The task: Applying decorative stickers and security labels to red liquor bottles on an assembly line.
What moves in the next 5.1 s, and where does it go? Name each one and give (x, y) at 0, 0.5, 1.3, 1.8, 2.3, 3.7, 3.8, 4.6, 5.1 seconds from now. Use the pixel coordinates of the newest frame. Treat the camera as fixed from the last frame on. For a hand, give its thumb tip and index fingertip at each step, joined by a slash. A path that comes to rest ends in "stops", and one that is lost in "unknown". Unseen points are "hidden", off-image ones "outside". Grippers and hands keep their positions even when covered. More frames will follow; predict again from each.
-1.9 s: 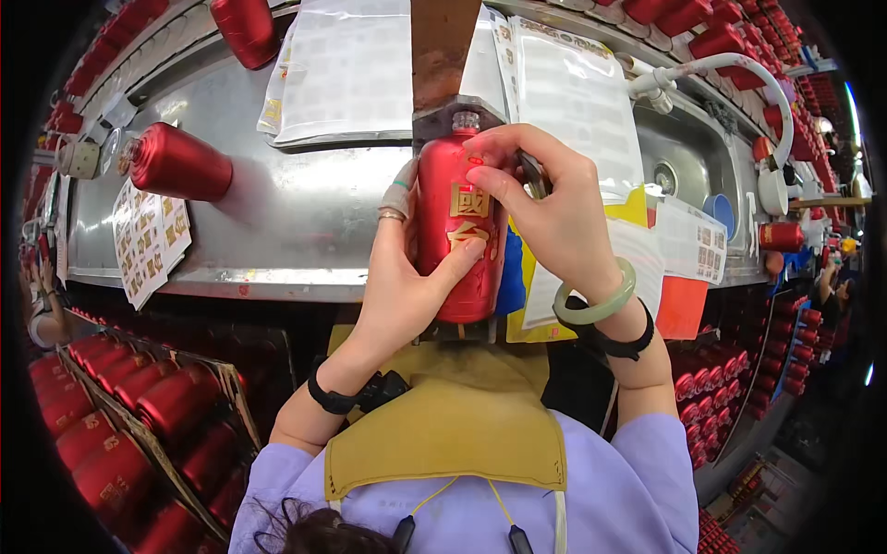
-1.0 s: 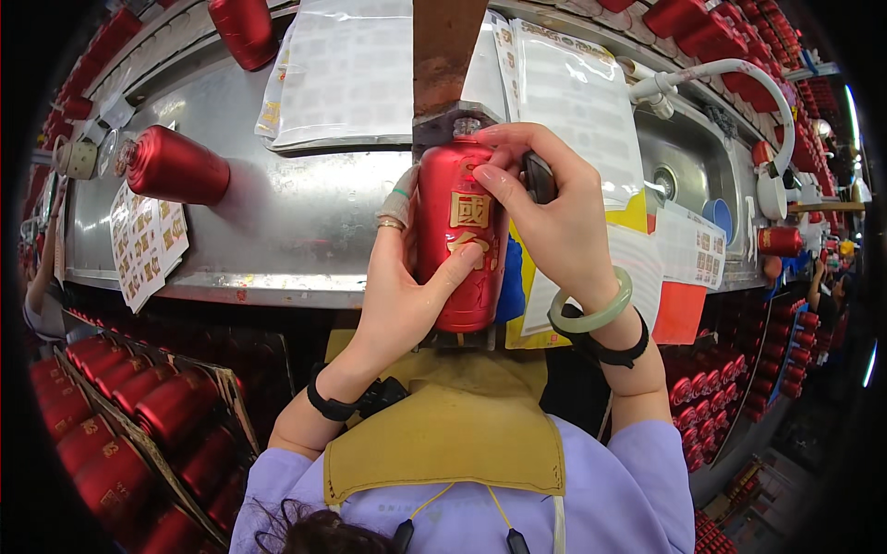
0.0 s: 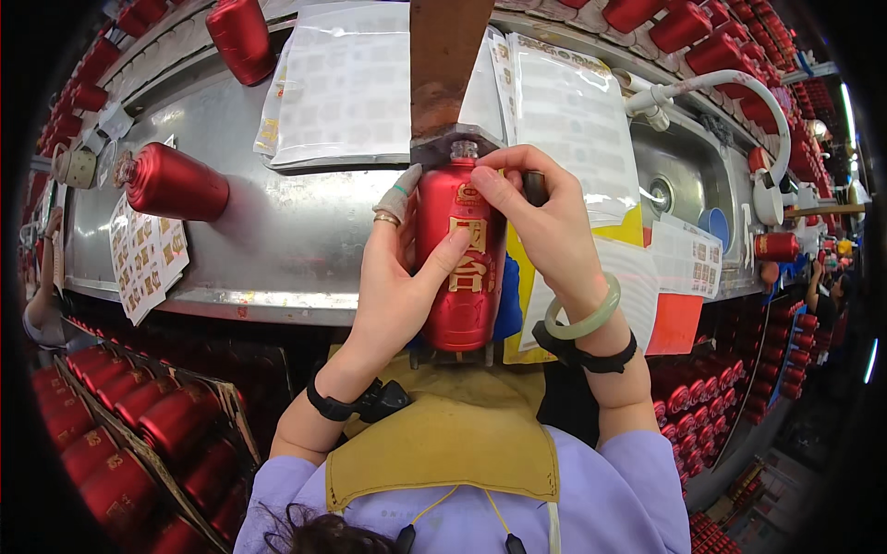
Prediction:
red liquor bottle with gold characters: (459, 252) (460, 252) (463, 251) (462, 252) (460, 252) (458, 254) (457, 250) (464, 254) (457, 296)
dark green squeegee card: (535, 187) (531, 110) (533, 206) (532, 259) (529, 264) (463, 263) (458, 270) (562, 218) (416, 260)
left hand: (465, 233)/(421, 170) (463, 232)/(421, 170) (471, 266)/(423, 185) (462, 261)/(423, 189) (474, 263)/(424, 187) (411, 242)/(421, 190) (415, 232)/(428, 189) (467, 267)/(471, 184) (294, 188)/(372, 144)
right hand: (474, 178)/(479, 172) (552, 119)/(537, 97) (652, 128)/(663, 117) (485, 260)/(503, 201) (482, 260)/(502, 201) (504, 310)/(481, 297) (509, 291)/(489, 275) (570, 214)/(582, 192) (446, 260)/(423, 239)

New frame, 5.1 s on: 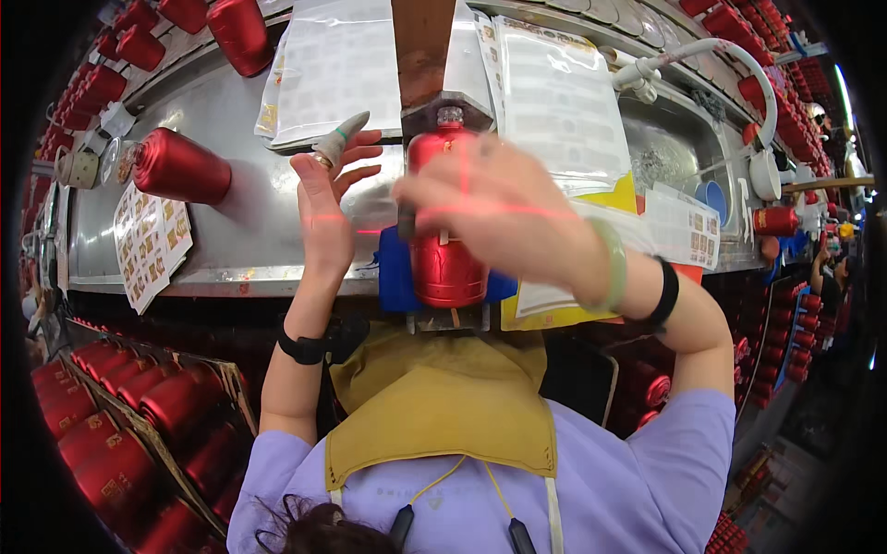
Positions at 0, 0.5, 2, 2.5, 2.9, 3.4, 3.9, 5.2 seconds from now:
red liquor bottle with gold characters: (448, 252) (447, 214) stops
dark green squeegee card: (407, 219) (533, 208) hidden hidden (617, 210) (537, 257) stops
gold patterned band decal with green seal: hidden hidden (573, 93) (605, 118) (479, 230) (453, 257) stops
left hand: (293, 155)/(366, 120) (452, 214)/(409, 153) (378, 196)/(358, 149) (352, 169)/(370, 122) (433, 222)/(458, 196) (417, 258)/(407, 231) stops
right hand: (436, 219)/(413, 198) (534, 209)/(535, 178) (588, 120)/(602, 107) (624, 114)/(627, 126) (541, 216)/(544, 222) (495, 251)/(505, 253) (492, 250)/(490, 254) (489, 249)/(489, 254)

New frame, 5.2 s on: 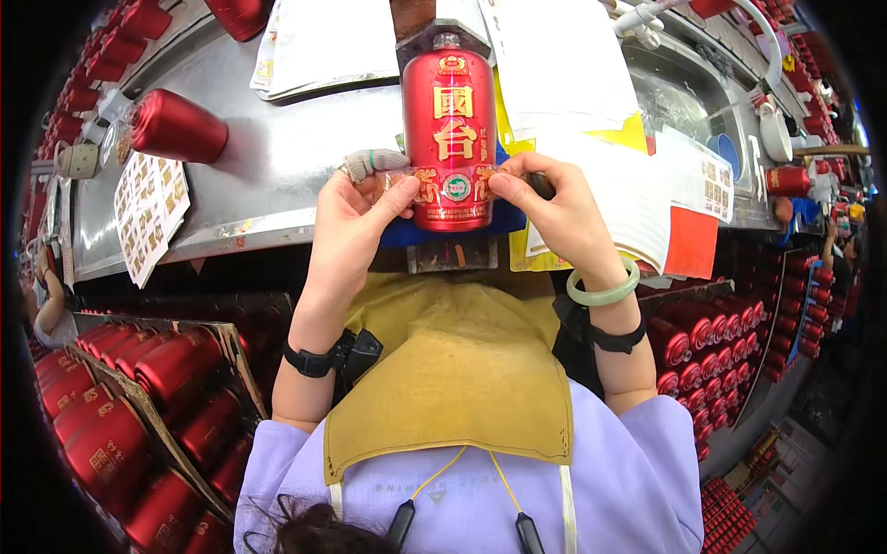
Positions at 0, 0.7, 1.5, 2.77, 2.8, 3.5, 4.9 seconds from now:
dark green squeegee card: (541, 184) (540, 185) (520, 186) (541, 180) (548, 172) (487, 188) (436, 237)
gold patterned band decal with green seal: (455, 186) (455, 186) (459, 187) (449, 185) (452, 186) (430, 185) (449, 183)
left hand: (414, 180)/(405, 161) (412, 182)/(404, 161) (411, 181)/(399, 155) (463, 224)/(415, 148) (462, 224)/(415, 149) (445, 223)/(399, 149) (462, 217)/(410, 139)
right hand: (494, 178)/(494, 186) (494, 182)/(498, 186) (532, 166)/(526, 143) (530, 160)/(541, 133) (549, 156)/(552, 131) (496, 176)/(499, 148) (458, 241)/(444, 239)

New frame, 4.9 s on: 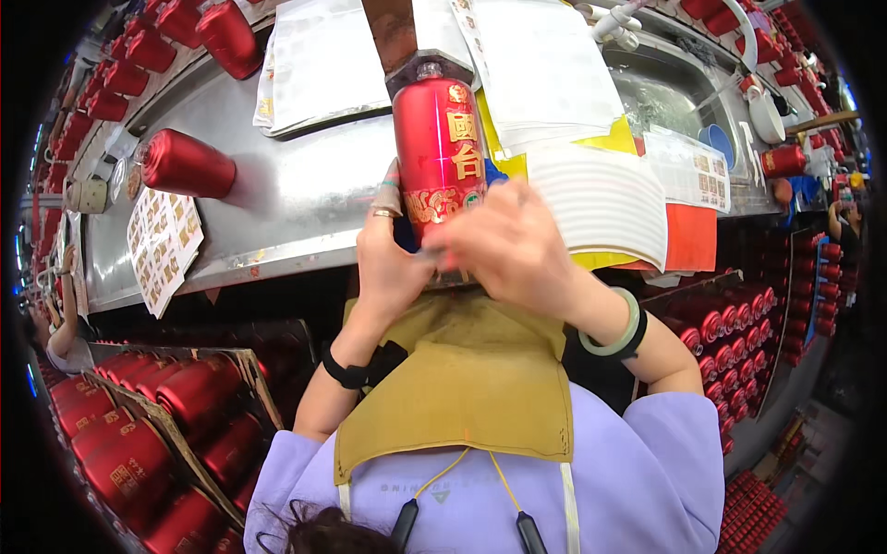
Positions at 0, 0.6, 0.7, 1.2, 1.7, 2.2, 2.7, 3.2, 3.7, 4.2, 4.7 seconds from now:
dark green squeegee card: (435, 255) (433, 253) (466, 175) (515, 93) (506, 115) (461, 158) (421, 201) (468, 220) (598, 235) (593, 245) (595, 243)
gold patterned band decal with green seal: (446, 204) (462, 201) (463, 206) (466, 201) (439, 205) (449, 201) stops
left hand: (460, 235)/(406, 165) (450, 233)/(401, 163) (444, 232)/(392, 166) (446, 233)/(435, 173) (442, 236)/(453, 180) (444, 234)/(369, 176) (452, 235)/(381, 167) (446, 232)/(398, 170) (455, 248)/(439, 203) (453, 235)/(386, 166) (450, 234)/(384, 170)
right hand: (456, 257)/(442, 256) (466, 251)/(455, 247) (484, 182)/(476, 164) (510, 102)/(516, 85) (511, 124)/(512, 107) (469, 128)/(464, 106) (454, 204)/(441, 203) (499, 235)/(481, 223) (560, 236)/(590, 236) (566, 249)/(587, 235) (571, 244)/(590, 233)

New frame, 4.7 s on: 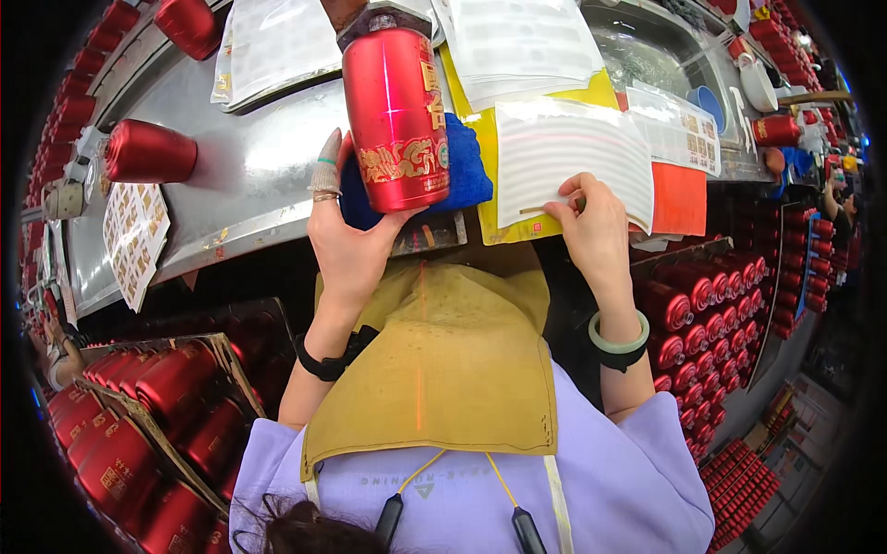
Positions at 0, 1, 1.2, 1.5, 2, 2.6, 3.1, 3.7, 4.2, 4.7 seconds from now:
dark green squeegee card: (577, 205) (489, 196) (495, 199) (499, 198) (505, 200) (505, 199) (525, 196) (527, 191) (530, 190) (542, 192)
thin gold strip decal: (534, 209) (425, 205) (421, 206) (419, 202) (422, 203) (416, 203) (445, 201) (437, 200) (443, 200) (445, 200)
left hand: (415, 198)/(341, 133) (400, 202)/(355, 135) (404, 197)/(353, 135) (398, 196)/(350, 136) (400, 198)/(354, 138) (373, 202)/(339, 153) (400, 204)/(417, 196) (403, 204)/(403, 190) (392, 204)/(390, 192) (400, 205)/(399, 194)
right hand: (550, 206)/(571, 195) (446, 200)/(458, 195) (441, 206)/(460, 204) (442, 197)/(454, 192) (447, 201)/(456, 195) (445, 199)/(455, 193) (471, 199)/(479, 194) (477, 191)/(490, 192) (480, 193)/(493, 195) (492, 195)/(502, 193)

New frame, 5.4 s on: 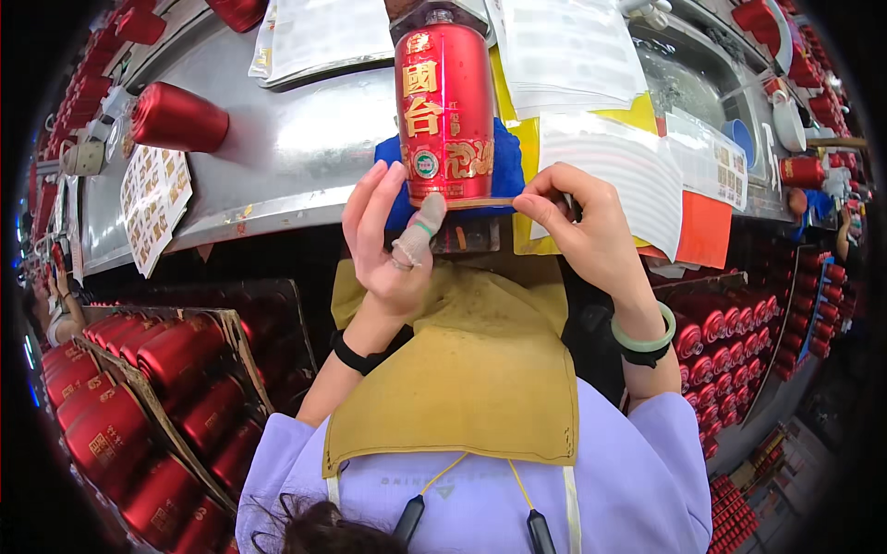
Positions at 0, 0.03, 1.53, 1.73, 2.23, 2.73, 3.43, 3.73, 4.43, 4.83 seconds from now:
dark green squeegee card: (571, 206) (571, 207) (555, 204) (554, 204) (549, 202) (537, 204) (521, 195) (516, 195) (494, 210) (480, 219)
gold patterned band decal with green seal: (439, 163) (440, 164) (425, 159) (420, 160) (450, 158) (479, 157) (462, 158) (462, 159) (466, 159) (446, 154)
thin gold strip decal: (474, 202) (474, 202) (468, 202) (466, 203) (459, 201) (457, 203) (443, 205) (443, 205) (439, 205) (417, 203)
left hand: (430, 202)/(439, 189) (432, 202)/(443, 190) (428, 193)/(429, 180) (431, 201)/(426, 180) (423, 199)/(404, 173) (426, 203)/(404, 171) (425, 202)/(414, 177) (422, 203)/(414, 178) (452, 211)/(410, 174) (424, 210)/(389, 163)
right hand: (520, 201)/(531, 202) (520, 201)/(531, 203) (504, 202)/(517, 202) (502, 199)/(513, 198) (495, 199)/(509, 198) (483, 201)/(499, 199) (465, 195)/(492, 195) (463, 191)/(488, 191) (507, 175)/(510, 169) (482, 198)/(486, 168)

